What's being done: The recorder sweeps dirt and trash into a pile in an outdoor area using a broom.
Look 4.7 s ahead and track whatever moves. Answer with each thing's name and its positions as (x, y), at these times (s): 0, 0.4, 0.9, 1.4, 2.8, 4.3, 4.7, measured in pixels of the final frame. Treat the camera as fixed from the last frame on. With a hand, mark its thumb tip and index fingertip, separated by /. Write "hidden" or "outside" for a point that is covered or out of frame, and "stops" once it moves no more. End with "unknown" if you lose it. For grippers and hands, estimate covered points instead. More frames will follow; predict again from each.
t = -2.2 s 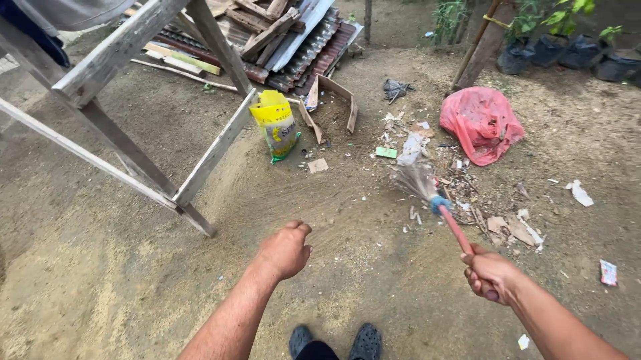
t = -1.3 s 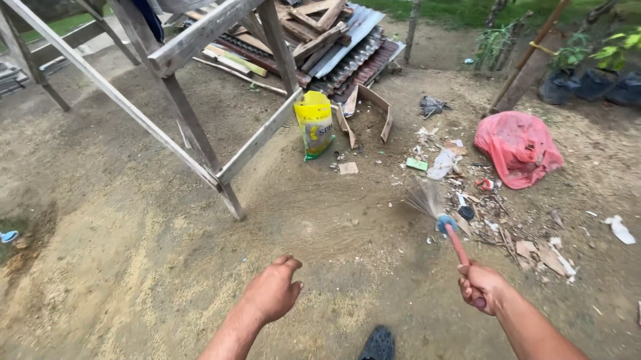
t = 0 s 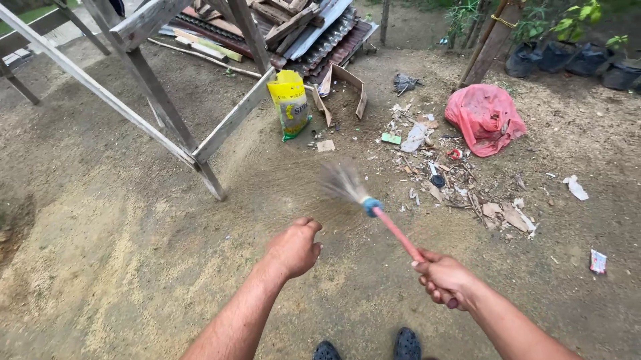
stick broom with pink handle and blue collar: (373, 207) (406, 257) (516, 189) (457, 231) (427, 189) (424, 107) (347, 92)
small cardboard square: (325, 146) (325, 146) (325, 146) (325, 146) (325, 146) (325, 146) (342, 77)
left hand: (318, 247)/(317, 227) (359, 246)/(356, 224) (434, 237)/(425, 218) (450, 229)/(443, 209) (348, 178)/(345, 164) (342, 112)/(343, 104) (327, 121)/(325, 112)
right hand: (417, 264)/(419, 248) (462, 282)/(452, 276) (552, 228)/(545, 222) (514, 259)/(495, 254) (446, 214)/(447, 216) (430, 142)/(428, 144) (366, 121)/(363, 121)

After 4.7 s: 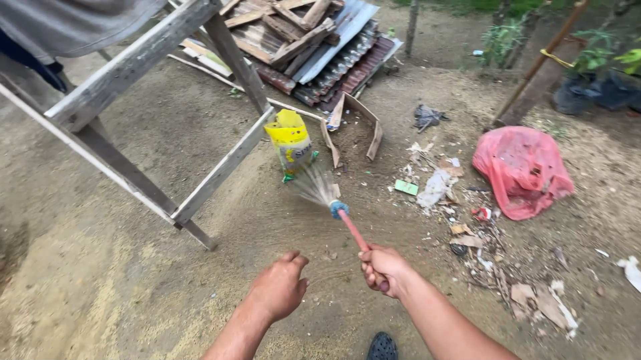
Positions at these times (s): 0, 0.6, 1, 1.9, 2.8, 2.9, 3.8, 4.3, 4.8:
stick broom with pink handle and blue collar: (340, 210) (419, 216) (350, 177) (326, 181) (366, 191) (372, 177) (466, 65) (440, 66) (443, 86)
crumpled dark gray plastic: (428, 117) (428, 117) (428, 117) (428, 117) (428, 117) (428, 117) (428, 117) (418, 35) (404, 56)
left hand: (303, 282)/(303, 260) (310, 247)/(310, 229) (301, 218)/(304, 203) (226, 166)/(234, 155) (222, 154)/(232, 144) (240, 146)/(252, 136) (356, 97)/(359, 90) (351, 118)/(354, 110) (373, 80)/(376, 72)
right hand: (360, 254)/(357, 250) (386, 250)/(384, 249) (346, 228)/(348, 223) (303, 221)/(307, 221) (354, 234)/(359, 233) (358, 226)/(370, 225) (458, 107)/(464, 103) (452, 94)/(454, 88) (497, 87)/(480, 85)

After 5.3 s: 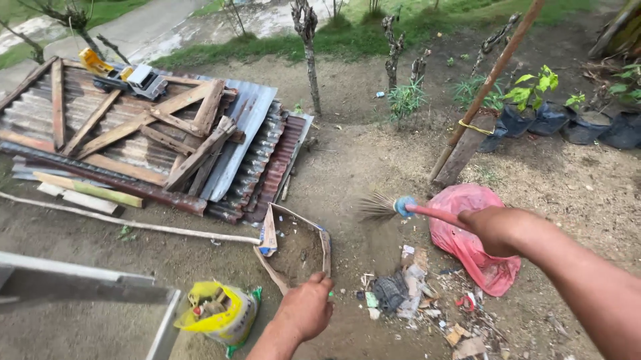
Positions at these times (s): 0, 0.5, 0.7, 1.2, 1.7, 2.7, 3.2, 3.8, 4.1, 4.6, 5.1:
stick broom with pink handle and blue collar: (406, 207) (373, 213) (391, 236) (420, 179) (411, 257) (361, 225) (336, 213) (396, 258) (418, 231) (467, 291) outside
left hand: (328, 307)/(328, 288) (290, 296)/(292, 280) (298, 283)/(301, 268) (304, 270)/(312, 251) (320, 269)/(325, 253) (283, 271)/(289, 252) (289, 273)/(293, 252) (307, 286)/(312, 263) (321, 287)/(330, 265) (374, 276)/(386, 258) (525, 328)/(533, 310)
right hand: (495, 239)/(462, 216) (422, 261)/(406, 235) (475, 265)/(438, 243) (475, 227)/(464, 202) (498, 321)/(468, 285) (439, 228)/(415, 224) (396, 269)/(369, 239) (512, 298)/(477, 277) (466, 281)/(459, 269) outside/(551, 354) outside

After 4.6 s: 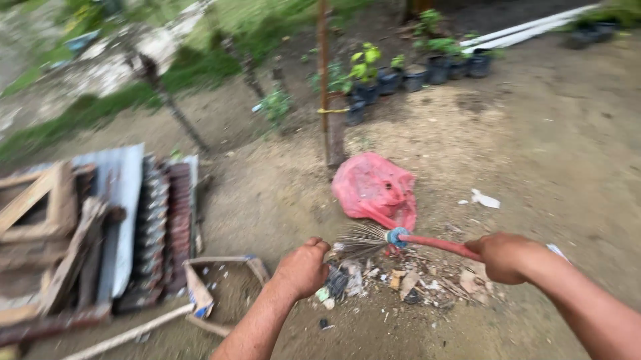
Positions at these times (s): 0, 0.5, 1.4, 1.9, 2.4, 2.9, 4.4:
stick broom with pink handle and blue collar: (398, 237) (551, 199) (602, 184) (554, 238) (616, 278) outside outside
crumpled white paper: (486, 199) (486, 199) (486, 199) (469, 217) hidden hidden hidden
left hand: (323, 268)/(325, 248) (444, 240)/(444, 224) (521, 222)/(514, 211) (521, 244)/(518, 228) (578, 274)/(573, 257) (639, 301)/(628, 284) (626, 326)/(608, 305)
right hand: (497, 264)/(469, 248) outside (607, 230)/(609, 237) (619, 301)/(596, 274) outside outside outside

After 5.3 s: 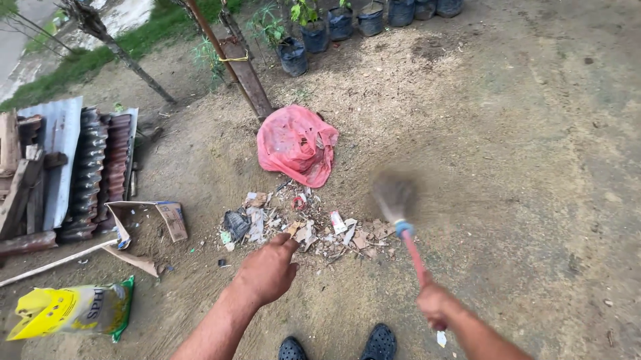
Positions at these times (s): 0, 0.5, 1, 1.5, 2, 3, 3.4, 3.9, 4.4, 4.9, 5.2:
stick broom with pink handle and blue collar: (405, 231) (433, 211) (457, 242) (446, 221) (568, 161) (513, 207) (426, 265) (440, 269) (621, 350) outside outside
left hand: (292, 267)/(293, 245) (344, 233)/(346, 215) (328, 238)/(332, 219) (379, 232)/(382, 215) (380, 234)/(381, 214) (384, 255)/(390, 238) (353, 259)/(362, 242) (346, 263)/(357, 244) (347, 291)/(358, 269) (391, 330)/(401, 309) (464, 320)/(476, 301)
right hand: (427, 301)/(430, 275) (511, 309)/(505, 265) (474, 315)/(481, 289) (518, 325)/(514, 283) (583, 229)/(583, 209) (537, 276)/(543, 248) (435, 352)/(438, 324) outside/(496, 357) outside outside outside

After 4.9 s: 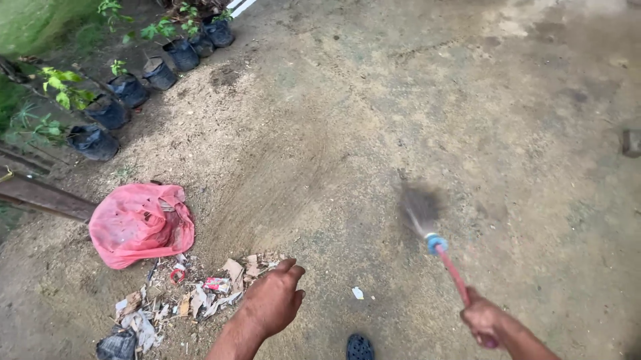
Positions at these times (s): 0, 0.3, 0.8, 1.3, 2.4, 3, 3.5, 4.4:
stick broom with pink handle and blue collar: (437, 245) (438, 229) (493, 166) (387, 230) (384, 332) outside outside outside
small white scrap: (358, 293) (358, 293) (358, 293) (358, 293) (358, 293) (358, 293) (339, 326) outside
left hand: (297, 294)/(298, 274) (341, 247)/(342, 229) (347, 247)/(348, 234) (326, 254)/(327, 238) outside/(254, 345) outside outside outside
right hand: (467, 314)/(465, 293) (534, 309)/(516, 267) (507, 223)/(506, 208) (425, 307)/(418, 271) outside outside outside outside

